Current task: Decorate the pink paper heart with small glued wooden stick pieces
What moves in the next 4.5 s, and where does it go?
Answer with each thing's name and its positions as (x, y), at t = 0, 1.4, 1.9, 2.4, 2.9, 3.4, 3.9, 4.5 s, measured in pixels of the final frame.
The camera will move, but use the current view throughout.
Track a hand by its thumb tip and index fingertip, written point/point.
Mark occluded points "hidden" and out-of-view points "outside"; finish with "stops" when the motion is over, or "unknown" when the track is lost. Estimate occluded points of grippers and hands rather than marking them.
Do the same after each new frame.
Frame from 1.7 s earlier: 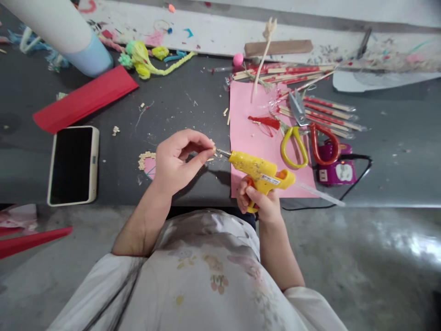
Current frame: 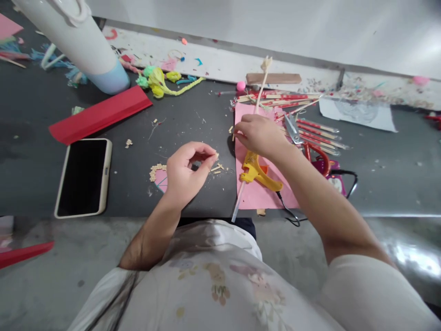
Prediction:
tiny wooden stick piece: hidden hidden hidden (228, 130) (229, 159) (223, 163) stops
left hand: (216, 156)/(213, 153) (214, 155)/(211, 153) (213, 155)/(210, 153) (213, 156)/(210, 153) (217, 161)/(214, 159) (220, 165)/(216, 164) stops
right hand: (239, 132)/(237, 135) (236, 128)/(233, 134) (237, 125)/(234, 128) (234, 129)/(232, 131) (228, 161)/(226, 157) (221, 166)/(222, 161) stops

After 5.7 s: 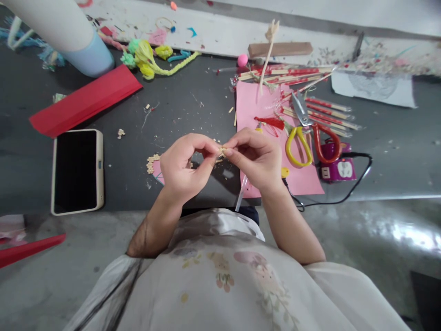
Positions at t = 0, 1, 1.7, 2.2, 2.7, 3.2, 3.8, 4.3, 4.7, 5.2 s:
small wooden stick piece cluster: (223, 150) (224, 151) (241, 136) (234, 140) (225, 149) stops
left hand: (222, 153)/(216, 152) (221, 152)/(216, 152) (213, 147)/(220, 144) (222, 148)/(222, 134) (229, 154)/(224, 148) (228, 154)/(224, 151) (227, 151)/(224, 152) (225, 149)/(222, 153) (226, 148)/(224, 154) (229, 151)/(222, 153)
right hand: (222, 152)/(224, 151) (222, 154)/(225, 151) (242, 137)/(239, 141) (236, 142)/(236, 143) (230, 155)/(226, 151) (229, 159)/(227, 150) (228, 160)/(225, 152) (228, 158)/(224, 152) (230, 155)/(223, 149) (231, 152)/(227, 155)

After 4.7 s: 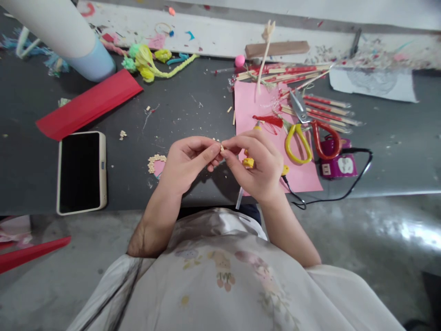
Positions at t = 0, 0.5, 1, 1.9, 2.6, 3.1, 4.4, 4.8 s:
yellow hot glue gun: (249, 162) (249, 162) (249, 162) (249, 162) (249, 162) (249, 162) (249, 162) (256, 155)
small wooden stick piece cluster: (221, 148) (223, 149) (217, 149) (221, 151) (227, 157) (235, 165) (214, 169) (214, 170)
left hand: (224, 145)/(222, 151) (227, 149)/(220, 151) (222, 148)/(217, 156) (226, 149)/(221, 153) (234, 157)/(226, 159) (240, 170)/(233, 167) (216, 172)/(214, 171) (214, 172)/(213, 170)
right hand: (228, 152)/(222, 147) (230, 149)/(225, 152) (253, 135)/(247, 147) (225, 154)/(222, 150) (230, 160)/(227, 155) (235, 168)/(234, 165) (248, 164)/(247, 150) (257, 166)/(264, 148)

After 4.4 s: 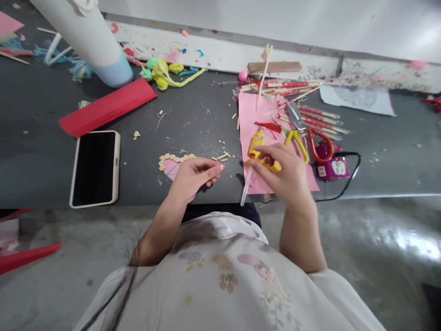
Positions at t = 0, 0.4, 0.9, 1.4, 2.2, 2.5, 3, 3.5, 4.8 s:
yellow hot glue gun: (259, 151) (260, 155) (273, 152) (290, 161) (261, 176) (257, 176) stops
small wooden stick piece cluster: (222, 166) (222, 167) (220, 166) (215, 162) (211, 157) stops
left hand: (224, 168)/(222, 169) (223, 168)/(221, 168) (222, 166)/(219, 167) (218, 161)/(214, 161) (214, 156)/(211, 157) stops
right hand: (252, 162)/(252, 150) (259, 167)/(265, 151) (275, 169)/(272, 157) (274, 176)/(265, 167) (252, 188)/(245, 190) (247, 188)/(243, 190) stops

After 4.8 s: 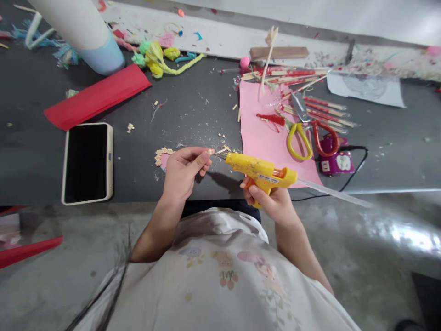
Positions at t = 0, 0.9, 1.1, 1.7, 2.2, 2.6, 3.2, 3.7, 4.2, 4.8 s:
yellow hot glue gun: (260, 172) (268, 139) stops
tiny wooden stick piece: (220, 135) (220, 135) (220, 135) (218, 133) (235, 134) (224, 145) (210, 152) (212, 152) (214, 155) hidden
right hand: (249, 186)/(244, 187) (270, 152)/(275, 135) (265, 143)/(262, 134) (222, 133)/(221, 134) (239, 136)/(239, 131) (227, 148)/(236, 139) (223, 152)/(219, 155) (222, 153)/(220, 153) (224, 155)/(226, 154) (222, 160)/(233, 153)

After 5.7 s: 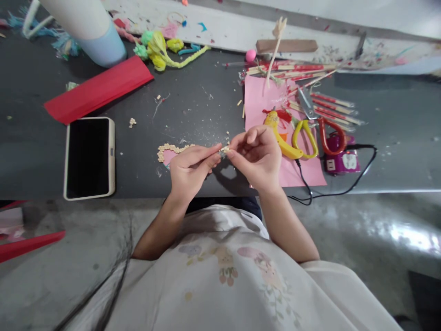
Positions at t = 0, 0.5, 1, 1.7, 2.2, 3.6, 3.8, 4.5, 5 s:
small wooden stick piece cluster: (226, 149) (223, 153) (223, 153) (224, 157) (224, 160) (225, 157) (226, 157) (225, 158) (235, 153)
left hand: (221, 156)/(222, 146) (222, 158)/(224, 151) (222, 159)/(226, 149) (223, 160)/(231, 153) (224, 164)/(228, 156) (225, 161)/(226, 156) (224, 160)/(227, 155) (219, 154)/(216, 156) (223, 159)/(215, 156)
right hand: (228, 151)/(247, 147) (222, 156)/(229, 151) (222, 156)/(227, 153) (224, 158)/(227, 158) (225, 161)/(227, 162) (227, 161)/(224, 157) (228, 159)/(226, 157) (227, 161)/(226, 159) (236, 156)/(235, 154)

